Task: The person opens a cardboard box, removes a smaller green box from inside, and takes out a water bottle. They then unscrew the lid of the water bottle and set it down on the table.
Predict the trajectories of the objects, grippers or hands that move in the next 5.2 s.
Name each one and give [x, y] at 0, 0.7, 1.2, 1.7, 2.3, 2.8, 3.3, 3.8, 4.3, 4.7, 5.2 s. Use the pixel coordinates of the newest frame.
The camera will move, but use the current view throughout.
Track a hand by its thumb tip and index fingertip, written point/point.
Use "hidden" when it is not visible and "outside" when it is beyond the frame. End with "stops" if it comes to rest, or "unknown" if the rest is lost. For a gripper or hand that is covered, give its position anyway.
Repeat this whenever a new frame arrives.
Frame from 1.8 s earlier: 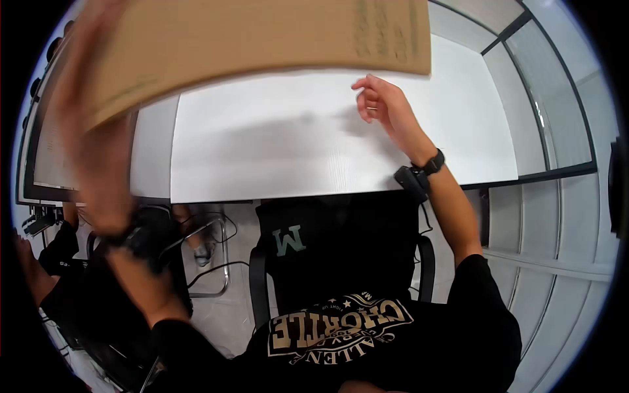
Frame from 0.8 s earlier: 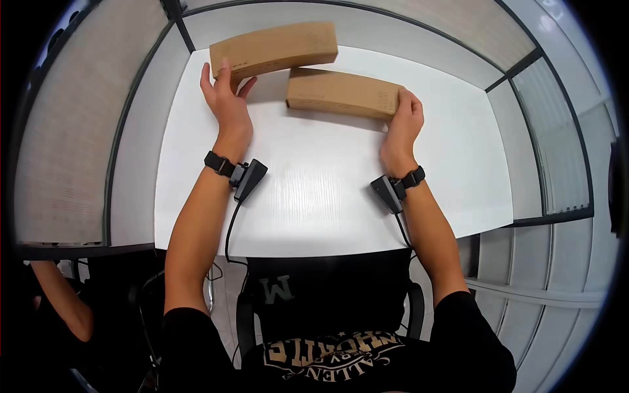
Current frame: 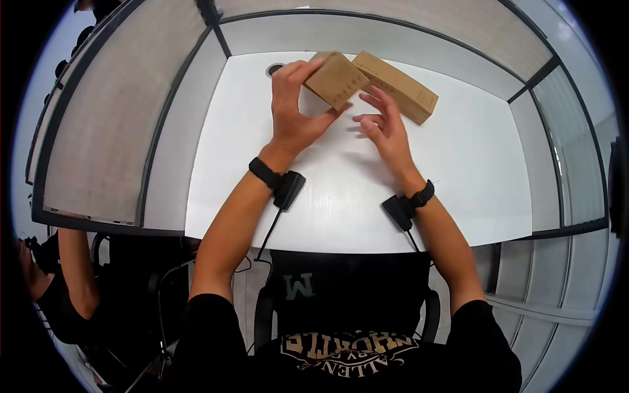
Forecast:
brown and green cardboard box: [332, 79] [349, 79] [313, 79] [317, 79] [322, 84] [315, 82] [325, 88] [326, 85] [327, 87] [275, 70] [300, 91]
left hand: [342, 105]/[322, 63] [333, 89]/[333, 108] [324, 86]/[338, 84] [319, 87]/[334, 82] [320, 86]/[332, 82] [309, 75]/[327, 76] [311, 71]/[337, 79] [314, 72]/[338, 77] [321, 77]/[335, 81] [309, 77]/[303, 75] [329, 93]/[316, 70]
right hand: [361, 120]/[372, 90] [394, 106]/[375, 98] [372, 110]/[348, 114] [364, 115]/[351, 106] [369, 113]/[351, 103] [372, 127]/[356, 106] [354, 137]/[357, 108] [355, 131]/[357, 114] [357, 127]/[360, 111] [360, 121]/[363, 113] [344, 134]/[351, 103]

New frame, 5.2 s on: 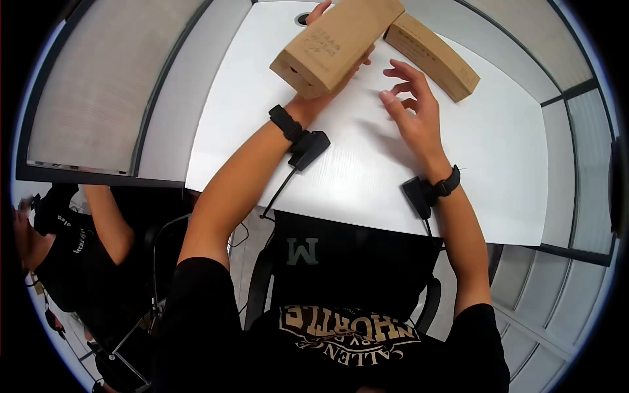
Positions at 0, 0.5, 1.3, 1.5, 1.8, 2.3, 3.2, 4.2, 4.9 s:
brown and green cardboard box: [336, 41] [387, 60] [379, 52] [379, 52] [378, 54] [377, 52] [374, 38] [363, 39] [340, 23]
left hand: [370, 47]/[356, 22] [365, 43]/[356, 19] [352, 23]/[372, 33] [351, 23]/[372, 33] [352, 24]/[372, 33] [345, 17]/[370, 28] [356, 26]/[373, 44] [337, 17]/[360, 31] [324, 14]/[352, 30]
right hand: [380, 95]/[392, 64] [383, 102]/[414, 53] [407, 83]/[403, 66] [408, 83]/[402, 65] [404, 85]/[404, 68] [393, 94]/[404, 66] [386, 94]/[402, 63] [383, 96]/[396, 68] [387, 91]/[382, 83]

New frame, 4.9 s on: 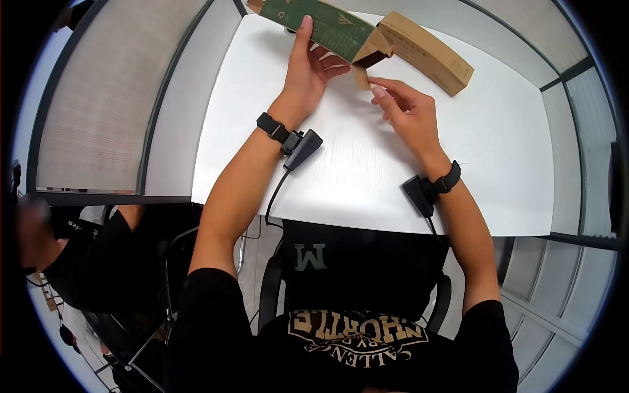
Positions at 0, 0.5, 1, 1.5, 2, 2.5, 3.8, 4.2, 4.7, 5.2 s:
brown and green cardboard box: [322, 27] [321, 24] [327, 27] [329, 29] [328, 28] [329, 30] [328, 30] [328, 31] stops
right hand: [376, 90]/[371, 82] [388, 86]/[390, 60] [404, 93]/[401, 85] [440, 368]/[493, 339] [445, 389]/[505, 347] [429, 381]/[477, 345] outside outside/[383, 387] outside/[399, 385] outside/[388, 384]

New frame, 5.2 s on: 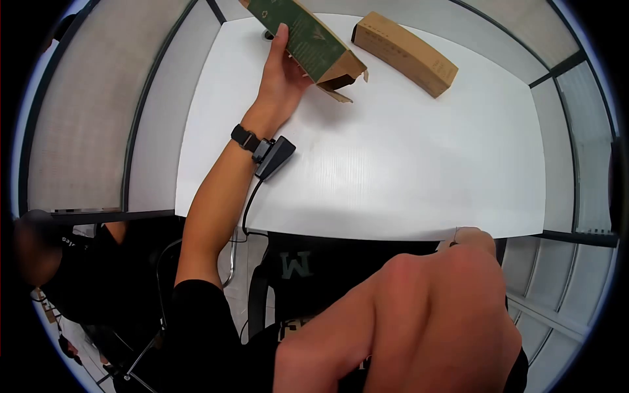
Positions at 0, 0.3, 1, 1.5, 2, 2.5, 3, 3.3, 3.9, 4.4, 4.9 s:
brown and green cardboard box: [305, 39] [303, 42] [329, 82] [329, 85] [324, 104] [323, 99] [304, 68] [327, 74] [331, 66] [323, 73] [325, 73]
left hand: [281, 25]/[311, 29] [282, 27]/[309, 32] [322, 48]/[323, 43] [325, 46]/[330, 41] [315, 48]/[322, 48] [315, 46]/[324, 47] [291, 44]/[300, 43] [319, 46]/[325, 47] [319, 43]/[326, 44] [314, 38]/[320, 36] [312, 42]/[320, 39]
right hand: outside outside outside outside outside outside outside outside outside/[406, 385] outside/[375, 387] outside/[361, 375]

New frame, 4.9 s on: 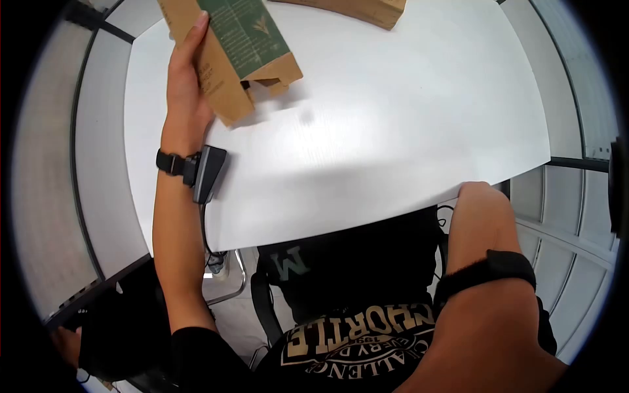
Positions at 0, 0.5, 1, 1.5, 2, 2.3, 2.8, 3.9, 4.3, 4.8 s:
brown and green cardboard box: [234, 47] [202, 41] [193, 33] [247, 86] stops
brown and green cardboard box: [354, 8] [354, 8] outside outside [146, 38] [208, 17] outside [200, 6] [206, 18] [214, 23]
left hand: [200, 19]/[217, 12] [187, 21]/[210, 14] [184, 27]/[180, 24] [212, 24]/[205, 7] [187, 25]/[143, 29] [208, 49]/outside [225, 25]/[205, 5] [176, 19]/[220, 11] [187, 20]/[222, 11] [190, 24]/[221, 15]

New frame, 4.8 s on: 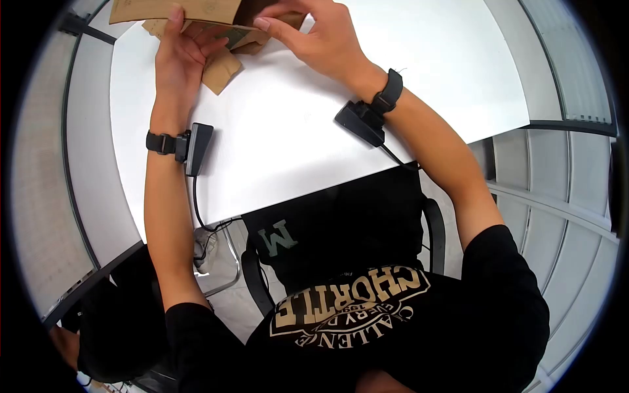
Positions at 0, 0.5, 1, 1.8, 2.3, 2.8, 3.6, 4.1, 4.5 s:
brown and green cardboard box: [192, 11] [238, 24] [162, 22] [131, 35] outside outside outside outside [141, 17]
left hand: [171, 14]/[197, 6] [189, 16]/[211, 10] [131, 38]/[174, 6] [183, 20]/[146, 13] [204, 27]/outside [231, 27]/outside [232, 34]/outside [217, 30]/outside [182, 17]/[113, 38]
right hand: [262, 24]/outside [256, 48]/outside [253, 34]/outside [266, 10]/outside [249, 40]/outside [261, 17]/outside [268, 7]/outside outside [271, 10]/[265, 16]

